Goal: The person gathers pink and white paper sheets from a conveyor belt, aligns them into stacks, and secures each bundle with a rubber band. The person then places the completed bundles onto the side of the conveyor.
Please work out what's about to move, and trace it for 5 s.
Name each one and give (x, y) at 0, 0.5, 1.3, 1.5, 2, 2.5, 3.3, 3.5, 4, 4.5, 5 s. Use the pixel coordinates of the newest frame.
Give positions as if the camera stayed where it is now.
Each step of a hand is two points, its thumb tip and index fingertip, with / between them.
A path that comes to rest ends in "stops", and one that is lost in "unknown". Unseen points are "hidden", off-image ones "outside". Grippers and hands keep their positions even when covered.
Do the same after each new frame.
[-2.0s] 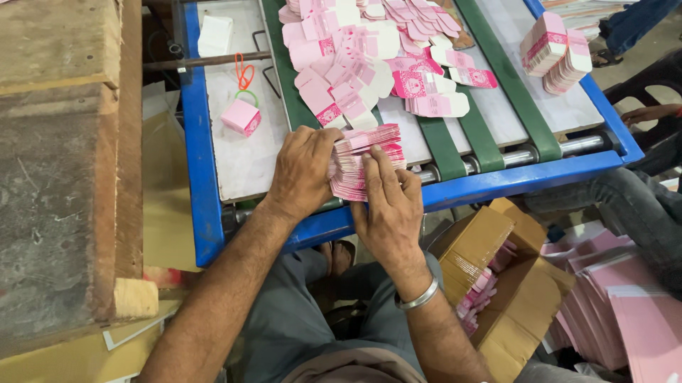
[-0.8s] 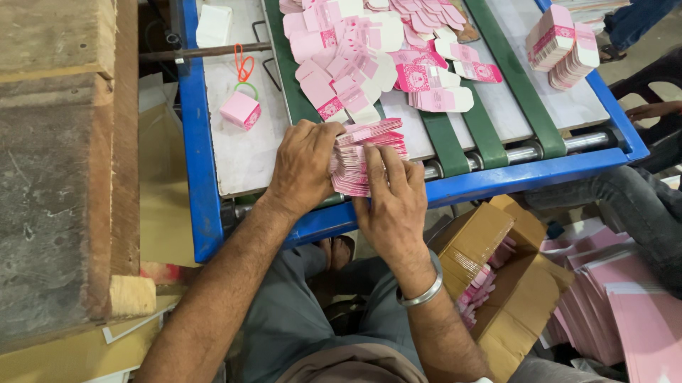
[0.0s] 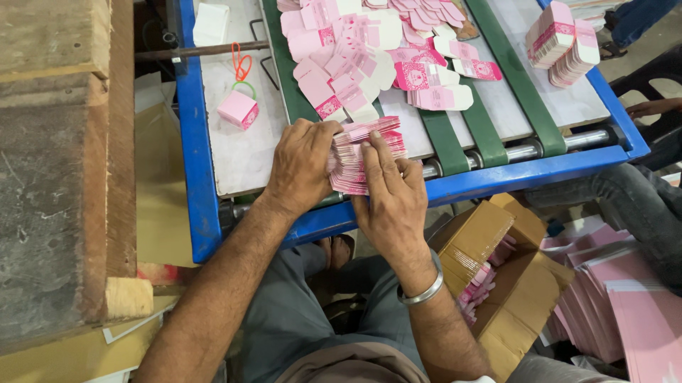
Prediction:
stack of pink and white paper sheets: (364, 155) (364, 156) (363, 157) (363, 157) (365, 156) (364, 155) (363, 155) (364, 154) (362, 154) (353, 148) (350, 146)
left hand: (348, 158)/(340, 129) (350, 159)/(339, 128) (350, 158)/(341, 127) (352, 160)/(341, 128) (351, 159)/(340, 127) (348, 159)/(340, 128) (348, 157)/(339, 128) (348, 158)/(339, 128) (348, 159)/(337, 127) (348, 164)/(333, 125) (346, 182)/(334, 117)
right hand: (360, 187)/(368, 141) (358, 188)/(368, 142) (360, 190)/(367, 134) (359, 188)/(368, 134) (359, 187)/(369, 137) (359, 185)/(369, 136) (360, 187)/(368, 136) (359, 184)/(368, 134) (358, 190)/(366, 135) (364, 176)/(361, 116) (353, 179)/(348, 127)

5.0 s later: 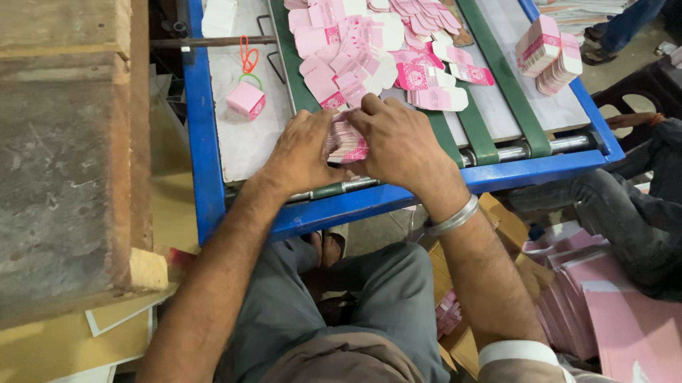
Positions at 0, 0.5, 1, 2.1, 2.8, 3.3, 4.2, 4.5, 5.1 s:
stack of pink and white paper sheets: (352, 138) (346, 137) (339, 135) (364, 151) (359, 153) (361, 159) (356, 152) (351, 151) (353, 142)
single pink and white paper sheet: (425, 78) (425, 78) (425, 78) (456, 62) (461, 56) (478, 59) (455, 80) stops
left hand: (346, 172)/(337, 111) (339, 145)/(332, 110) (330, 108)/(318, 116) (432, 66)/(425, 65) (438, 58)/(432, 52) (443, 73)/(446, 71) (436, 47)/(440, 33) (348, 176)/(346, 155) (292, 285)/(282, 257)
right hand: (354, 169)/(352, 120) (352, 166)/(350, 118) (348, 174)/(350, 126) (375, 174)/(371, 134) (371, 178)/(368, 131) (374, 175)/(374, 144) (373, 187)/(372, 133) (374, 179)/(368, 135) (366, 166)/(370, 123)

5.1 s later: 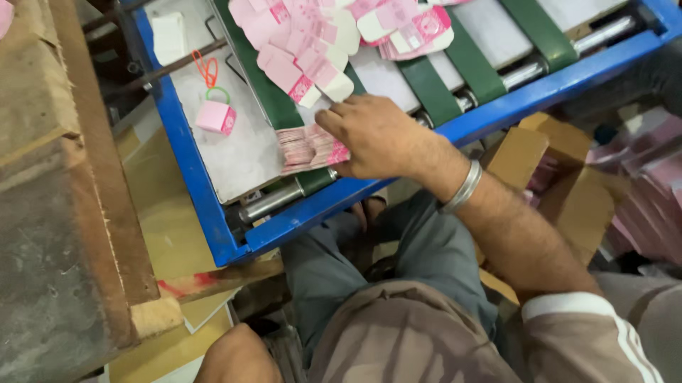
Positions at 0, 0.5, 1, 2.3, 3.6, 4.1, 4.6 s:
stack of pink and white paper sheets: (314, 147) (310, 143) (309, 142) (294, 152) (310, 143) (309, 145) (307, 148)
left hand: (287, 304)/(272, 281) (272, 351)/(251, 321) (274, 354)/(246, 318) (303, 179)/(276, 146) (321, 178)/(250, 123) (324, 183)/(250, 125) (321, 182)/(267, 130)
right hand: (336, 166)/(326, 122) (336, 163)/(323, 120) (334, 164)/(322, 117) (301, 182)/(275, 119) (332, 143)/(328, 99) (328, 142)/(323, 105) (329, 139)/(322, 115)

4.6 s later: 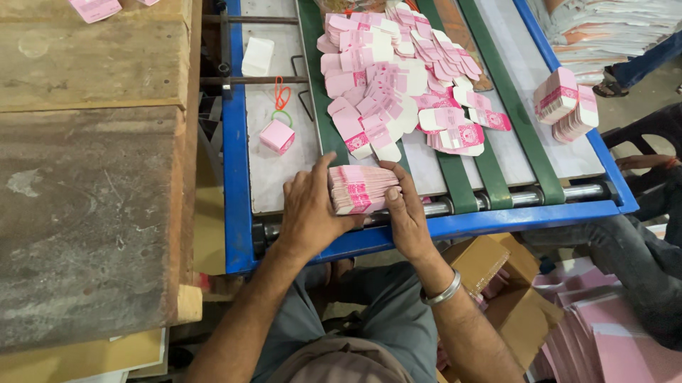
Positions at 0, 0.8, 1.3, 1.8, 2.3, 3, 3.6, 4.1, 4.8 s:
stack of pink and white paper sheets: (362, 189) (352, 190) (354, 188) (354, 188) (366, 192) (390, 246) (313, 297) (299, 295) (313, 294)
green rubber band: (281, 119) (281, 119) (281, 119) (281, 119) (281, 119) (281, 119) (281, 119) (284, 112) (355, 191)
left hand: (360, 222)/(333, 161) (363, 215)/(337, 173) (355, 204)/(337, 175) (353, 214)/(338, 174) (369, 221)/(329, 145) (392, 256)/(376, 207) (287, 311)/(307, 257) (261, 312)/(305, 269) (261, 279)/(320, 205)
right hand: (391, 189)/(382, 165) (336, 237)/(352, 164) (337, 233)/(354, 154) (348, 223)/(352, 168) (379, 213)/(384, 173) (384, 274)/(411, 238) (334, 335)/(347, 269) (294, 109)/(299, 107) (368, 183)/(369, 176)

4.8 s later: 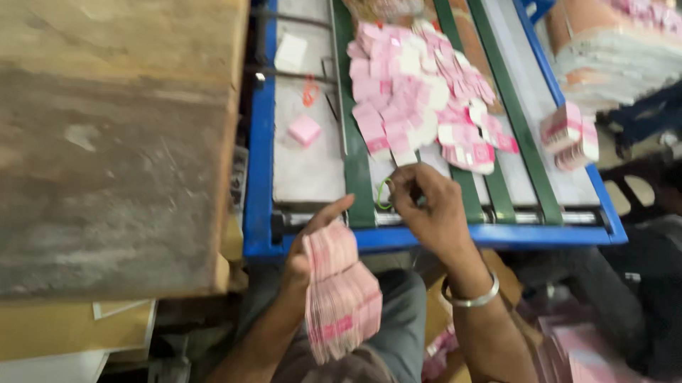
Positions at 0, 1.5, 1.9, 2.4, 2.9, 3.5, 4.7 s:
stack of pink and white paper sheets: (340, 289) (381, 370) (373, 349) (377, 330) (366, 302) (371, 303) (368, 355)
green rubber band: (385, 194) (413, 317) (403, 321) (395, 354) (376, 339) (370, 330) (410, 335)
left hand: (298, 266)/(347, 204) (363, 337)/(386, 330) (362, 324)/(373, 314) (398, 317)/(379, 295) (353, 268)/(356, 267) (359, 273)/(361, 273) (352, 310)/(381, 321)
right hand: (396, 187)/(398, 181) (427, 304)/(429, 301) (426, 331)/(424, 329) outside/(388, 368) (365, 380)/(367, 357) (377, 340)/(384, 324) (441, 332)/(436, 327)

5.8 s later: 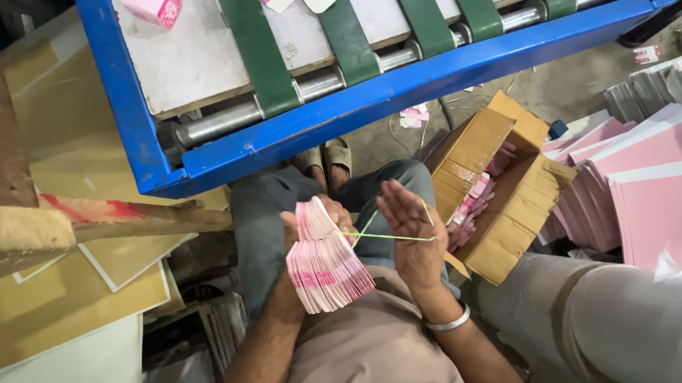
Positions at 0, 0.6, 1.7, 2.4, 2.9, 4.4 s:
stack of pink and white paper sheets: (324, 259) (318, 260) (343, 270) (353, 265) (361, 247) (354, 214)
green rubber band: (389, 233) (377, 247) (388, 240) (404, 269) (377, 259) hidden
left hand: (280, 216)/(330, 218) (282, 203)/(333, 218) (295, 245)/(352, 233) (322, 237)/(358, 239) (355, 212)/(358, 211) (309, 190)/(340, 184)
right hand: (435, 221)/(401, 191) (377, 300)/(377, 212) (387, 287)/(385, 203) (391, 323)/(396, 234) (367, 318)/(363, 231) (361, 258)/(385, 192)

